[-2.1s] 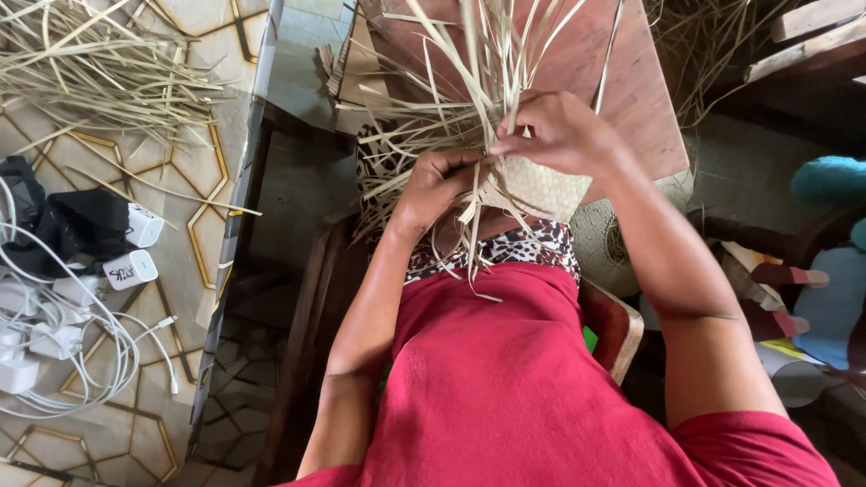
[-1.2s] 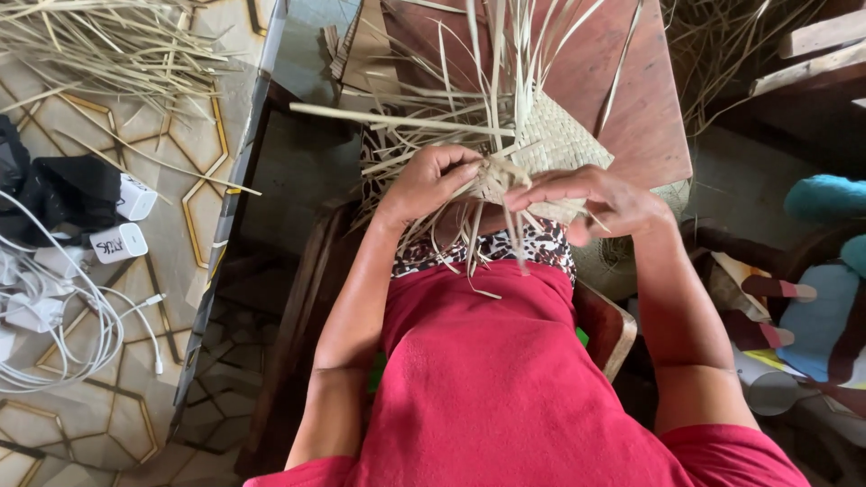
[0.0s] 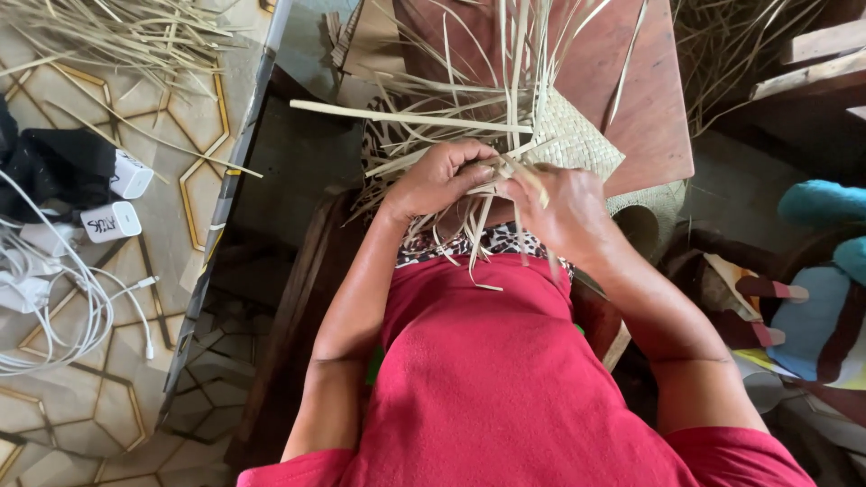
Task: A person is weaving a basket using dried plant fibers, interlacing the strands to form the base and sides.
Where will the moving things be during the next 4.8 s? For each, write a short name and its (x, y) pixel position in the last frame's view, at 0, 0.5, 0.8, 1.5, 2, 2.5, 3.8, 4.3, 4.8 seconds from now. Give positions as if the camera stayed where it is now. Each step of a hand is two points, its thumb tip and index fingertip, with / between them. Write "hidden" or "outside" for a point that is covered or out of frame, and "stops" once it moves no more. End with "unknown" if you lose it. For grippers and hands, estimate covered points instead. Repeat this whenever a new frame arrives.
partly woven straw basket: (539, 153) (534, 160) (532, 161) (534, 151) (526, 162) (517, 167) (518, 165) (521, 168) (530, 103)
left hand: (490, 173)/(502, 167) (492, 180)/(501, 175) (495, 173)/(499, 171) (497, 173)/(502, 172) (493, 169)/(497, 179) (488, 167)/(496, 172) (487, 174)/(483, 175) (482, 159)/(495, 173) (489, 126)/(493, 138)
right hand: (502, 182)/(521, 189) (539, 145)/(552, 150) (550, 139)/(553, 151) (511, 177)/(501, 143) (494, 150)/(521, 152) (485, 145)/(520, 153) (482, 141)/(491, 141) (506, 136)/(512, 134) (520, 95)/(498, 89)

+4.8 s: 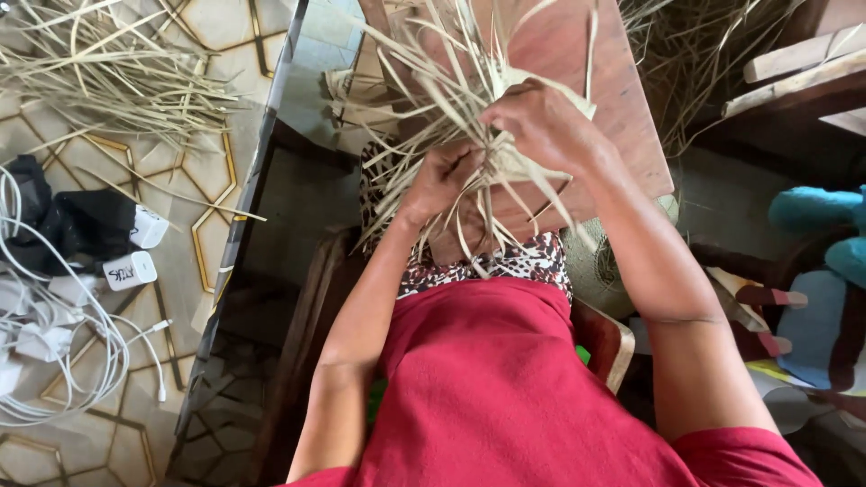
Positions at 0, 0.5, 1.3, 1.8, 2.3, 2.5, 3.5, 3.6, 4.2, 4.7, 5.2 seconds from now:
partly woven straw basket: (514, 133) (524, 132) (547, 150) stops
left hand: (480, 157)/(485, 166) (492, 147)/(495, 159) (510, 156)/(518, 156) (512, 160)/(517, 166) (513, 166)/(512, 176) (514, 165)/(515, 177) (510, 169)/(512, 183) (507, 170)/(507, 186) (508, 177)/(516, 178) (494, 162)/(516, 169) (514, 177)/(521, 177)
right hand: (503, 126)/(484, 123) (498, 124)/(502, 121) (555, 141)/(562, 125) (540, 116)/(545, 129) (568, 126)/(569, 108) (568, 149)/(554, 123) (541, 139)/(531, 146) (524, 147)/(543, 156) (505, 150)/(545, 162) (517, 145)/(546, 165) (520, 149)/(548, 165)

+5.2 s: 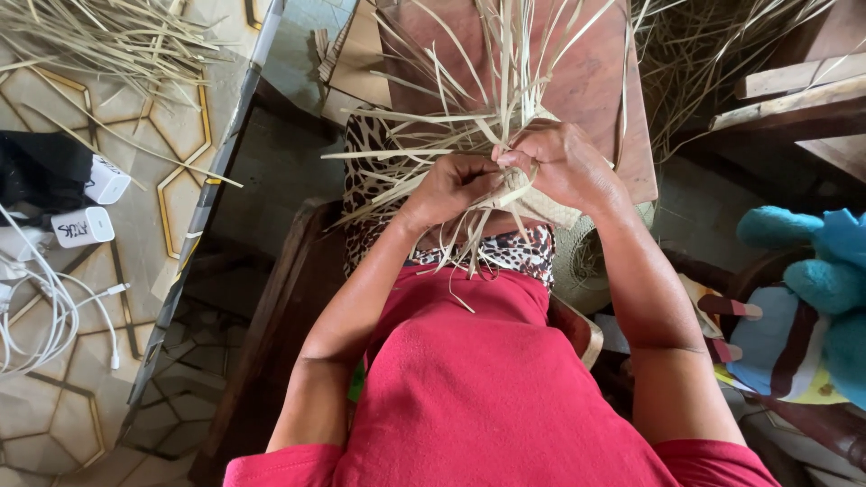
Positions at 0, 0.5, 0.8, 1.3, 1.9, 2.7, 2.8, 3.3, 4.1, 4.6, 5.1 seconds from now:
partly woven straw basket: (528, 165) (528, 137) (531, 136) (533, 137) (532, 144) (538, 146) (540, 146) (533, 148) (530, 154) stops
left hand: (494, 185)/(501, 186) (492, 168)/(499, 173) (495, 173)/(502, 172) (497, 175)/(503, 176) (490, 164)/(501, 165) (496, 151)/(501, 165) (497, 152)/(503, 167) (502, 152)/(502, 166) (504, 180)/(503, 182) (499, 180)/(501, 191) (497, 170)/(496, 178)
right hand: (505, 159)/(531, 180) (493, 145)/(521, 167) (487, 151)/(517, 165) (501, 146)/(505, 156) (509, 190)/(497, 180) (513, 195)/(497, 182) (513, 195)/(496, 184) (540, 168)/(537, 144) (519, 144)/(531, 141) (520, 173)/(521, 178) (524, 182)/(509, 165)

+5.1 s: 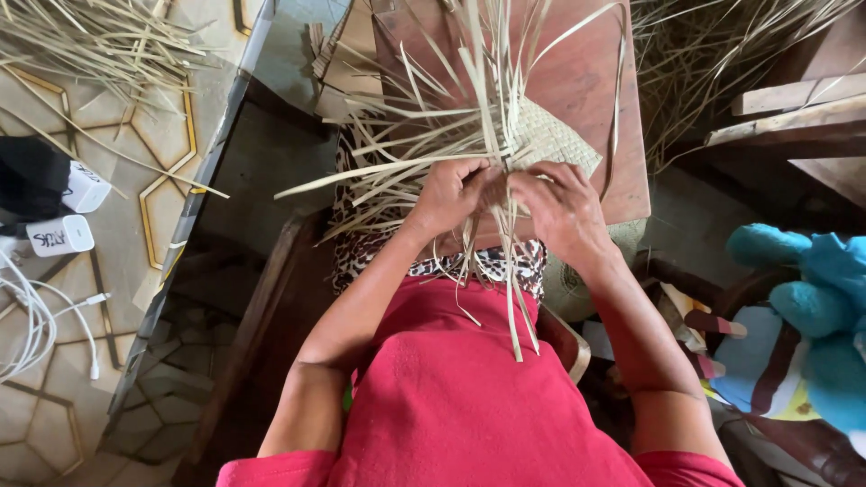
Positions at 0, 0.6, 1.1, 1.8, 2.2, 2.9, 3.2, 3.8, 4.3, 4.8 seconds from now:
left hand: (495, 174)/(493, 181) (496, 168)/(496, 181) (491, 132)/(493, 164) (483, 161)/(479, 176) (479, 150)/(486, 153) (477, 185)/(486, 176) (484, 183)/(488, 167) (485, 181)/(488, 173) (480, 166)/(488, 156) (484, 168)/(486, 175)
right hand: (521, 187)/(507, 170) (505, 173)/(498, 165) (481, 201)/(503, 189) (514, 166)/(510, 165) (516, 147)/(514, 142) (517, 143)/(524, 145) (514, 145)/(518, 145) (512, 150)/(512, 149) (512, 149)/(511, 148) (459, 212)/(445, 218)

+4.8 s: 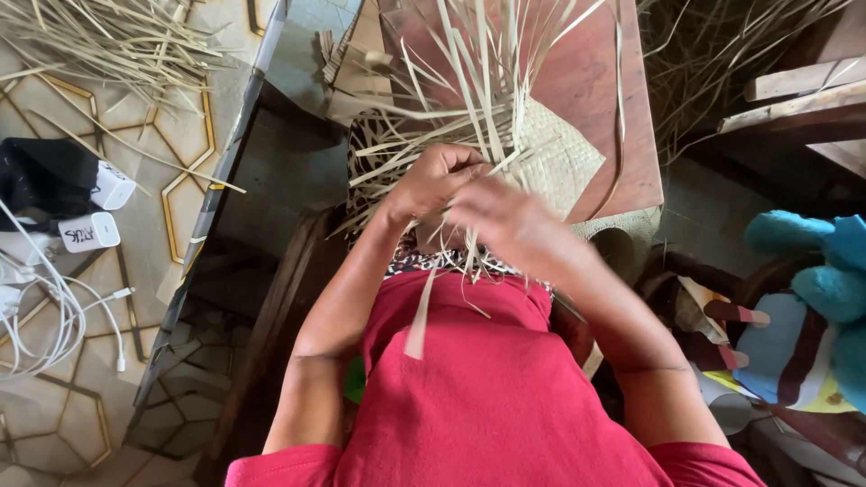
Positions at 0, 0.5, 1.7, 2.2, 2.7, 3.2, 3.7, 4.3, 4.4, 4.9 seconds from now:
partly woven straw basket: (530, 160) (532, 162) (526, 157) (522, 161) (524, 170) (523, 176) (525, 170) (529, 164) (529, 167) (524, 180)
left hand: (489, 166)/(491, 172) (475, 172)/(474, 181) (481, 191)/(488, 174) (477, 172)/(475, 182) (483, 185)/(483, 187) (484, 185)/(485, 185) (481, 184)/(477, 187) (491, 176)/(500, 177) (490, 176)/(499, 174) (482, 183)/(491, 180)
right hand: (465, 208)/(451, 215) (451, 221)/(428, 212) (517, 147)/(533, 153) (546, 153)/(531, 123) (510, 135)/(521, 147) (512, 164)/(510, 151) (514, 149)/(519, 158) (511, 185)/(502, 182) (513, 176)/(506, 172) (505, 161)/(521, 169)

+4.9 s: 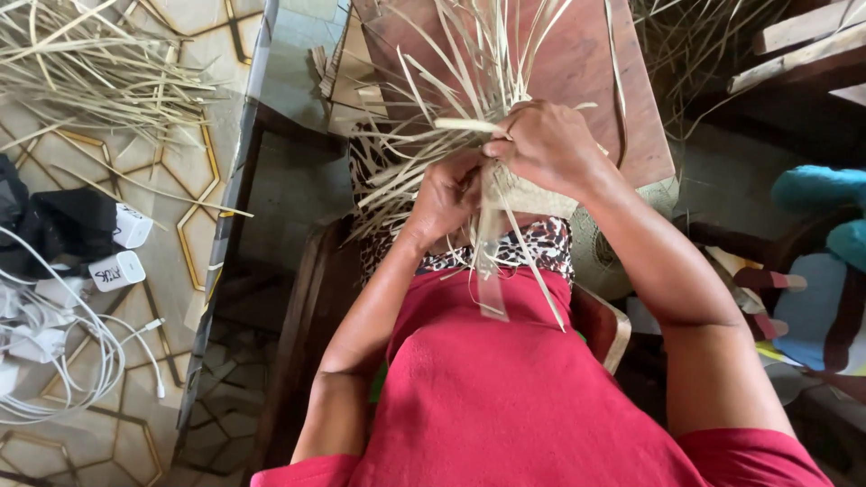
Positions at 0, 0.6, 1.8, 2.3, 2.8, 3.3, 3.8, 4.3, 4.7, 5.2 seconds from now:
partly woven straw basket: (520, 165) (522, 164) (518, 168) (523, 140) (528, 137) (529, 143) (524, 136) (524, 134) (528, 147) (528, 147)
left hand: (478, 175)/(487, 170) (481, 174)/(489, 171) (483, 187)/(494, 183) (487, 155)/(494, 152) (492, 170)/(492, 178) (488, 162)/(500, 170) (484, 154)/(494, 163) (482, 153)/(486, 168) (499, 168)/(502, 174) (490, 176)/(504, 156)
right hand: (498, 149)/(515, 155) (499, 147)/(525, 158) (512, 146)/(508, 155) (524, 125)/(507, 116) (501, 125)/(508, 134) (498, 135)/(505, 141) (504, 188)/(504, 178) (499, 182)/(494, 180) (495, 122)/(503, 110) (519, 126)/(515, 145)

